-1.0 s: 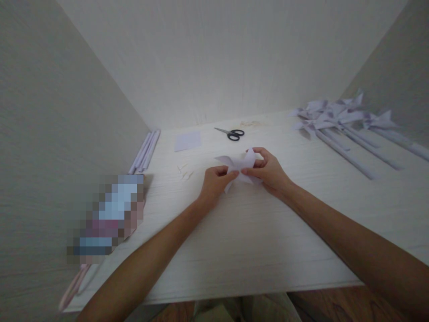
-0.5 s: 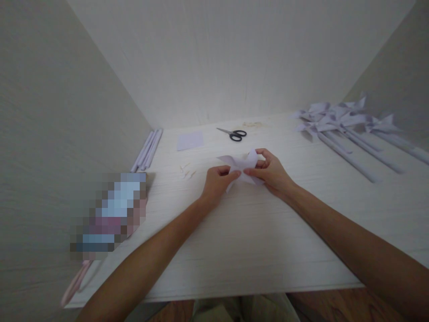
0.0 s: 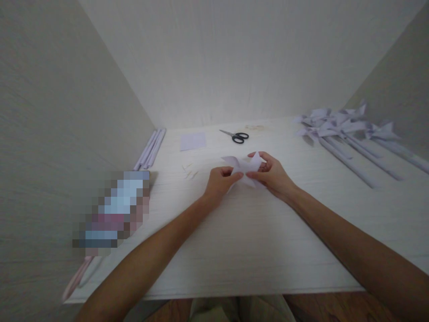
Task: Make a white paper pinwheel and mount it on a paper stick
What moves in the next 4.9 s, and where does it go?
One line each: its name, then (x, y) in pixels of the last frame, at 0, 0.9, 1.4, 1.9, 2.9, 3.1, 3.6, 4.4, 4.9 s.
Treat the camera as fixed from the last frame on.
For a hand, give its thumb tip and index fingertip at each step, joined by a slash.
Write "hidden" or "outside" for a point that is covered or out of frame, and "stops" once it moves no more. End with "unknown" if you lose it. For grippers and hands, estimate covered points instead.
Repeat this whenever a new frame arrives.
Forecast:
white paper pinwheel: (244, 170) (244, 202) (233, 220) (235, 225) (232, 161) (230, 160) (231, 160) stops
wooden toothpick: hidden hidden hidden (191, 175) (259, 150) (253, 154) (238, 162) (237, 166) hidden
left hand: (243, 173)/(244, 175) (237, 204)/(242, 198) (224, 217)/(240, 208) (224, 223)/(241, 212) (230, 165)/(228, 171) (227, 164)/(226, 170) (230, 165)/(229, 170) stops
right hand: (248, 175)/(251, 157) (238, 166)/(243, 164) (188, 180)/(188, 175) (191, 178)/(194, 179) (259, 151)/(263, 146) (255, 152)/(259, 149) (240, 164)/(239, 161) (240, 169)/(236, 173) (244, 168)/(237, 172)

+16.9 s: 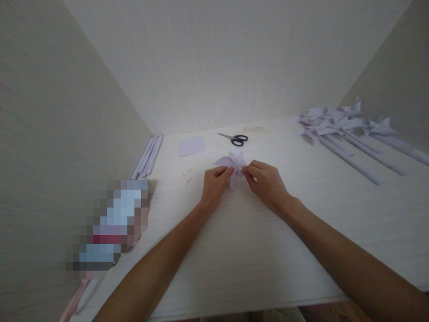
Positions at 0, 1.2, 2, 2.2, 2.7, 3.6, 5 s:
left hand: (234, 168)/(233, 179) (231, 164)/(230, 174) (233, 168)/(231, 169) (231, 166)/(233, 167) (231, 168)/(231, 168) (238, 169)/(234, 169) (235, 169)/(223, 164)
right hand: (246, 172)/(242, 176) (244, 174)/(241, 180) (246, 172)/(243, 177) (249, 170)/(245, 174) (254, 166)/(248, 170) (250, 168)/(246, 174) (244, 172)/(242, 177)

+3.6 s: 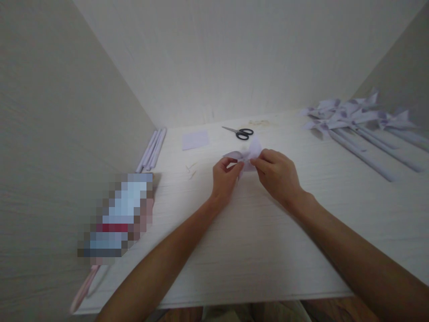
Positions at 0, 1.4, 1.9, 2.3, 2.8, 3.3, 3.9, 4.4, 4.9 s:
left hand: (244, 162)/(240, 162) (241, 162)/(229, 157) (243, 164)/(234, 156) (244, 166)/(234, 158) (244, 168)/(238, 159) (245, 169)/(240, 161) (244, 162)/(244, 164) (240, 162)/(241, 165) (239, 161)/(239, 165)
right hand: (257, 162)/(252, 168) (250, 166)/(247, 171) (252, 166)/(250, 171) (253, 165)/(251, 169) (253, 165)/(252, 172) (254, 164)/(254, 172) (252, 166)/(250, 175) stops

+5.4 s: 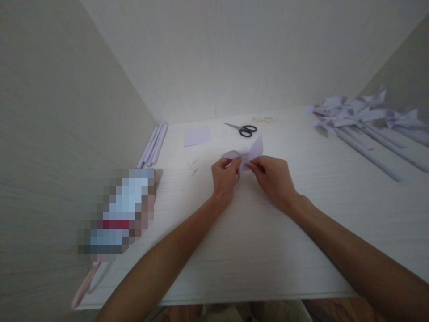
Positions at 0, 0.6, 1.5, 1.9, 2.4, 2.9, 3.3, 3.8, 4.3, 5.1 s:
white paper pinwheel: (246, 157) (246, 158) (246, 157) (247, 157) (247, 158) (247, 157) (247, 156) (248, 157) (249, 156) (253, 151)
left hand: (241, 158)/(240, 163) (242, 157)/(242, 161) (243, 157)/(244, 159) (242, 157)/(243, 158) (243, 158)/(245, 157) (244, 157)/(245, 159) (243, 157)/(246, 163) (244, 158)/(248, 160) (245, 158)/(249, 162) (249, 160)/(251, 152)
right hand: (250, 164)/(250, 170) (251, 164)/(251, 169) (248, 163)/(250, 170) (252, 163)/(250, 168) (252, 163)/(253, 166) (252, 162)/(251, 166) (254, 161)/(253, 166) (254, 162)/(253, 165) (253, 161)/(253, 165) (255, 157)/(257, 162)

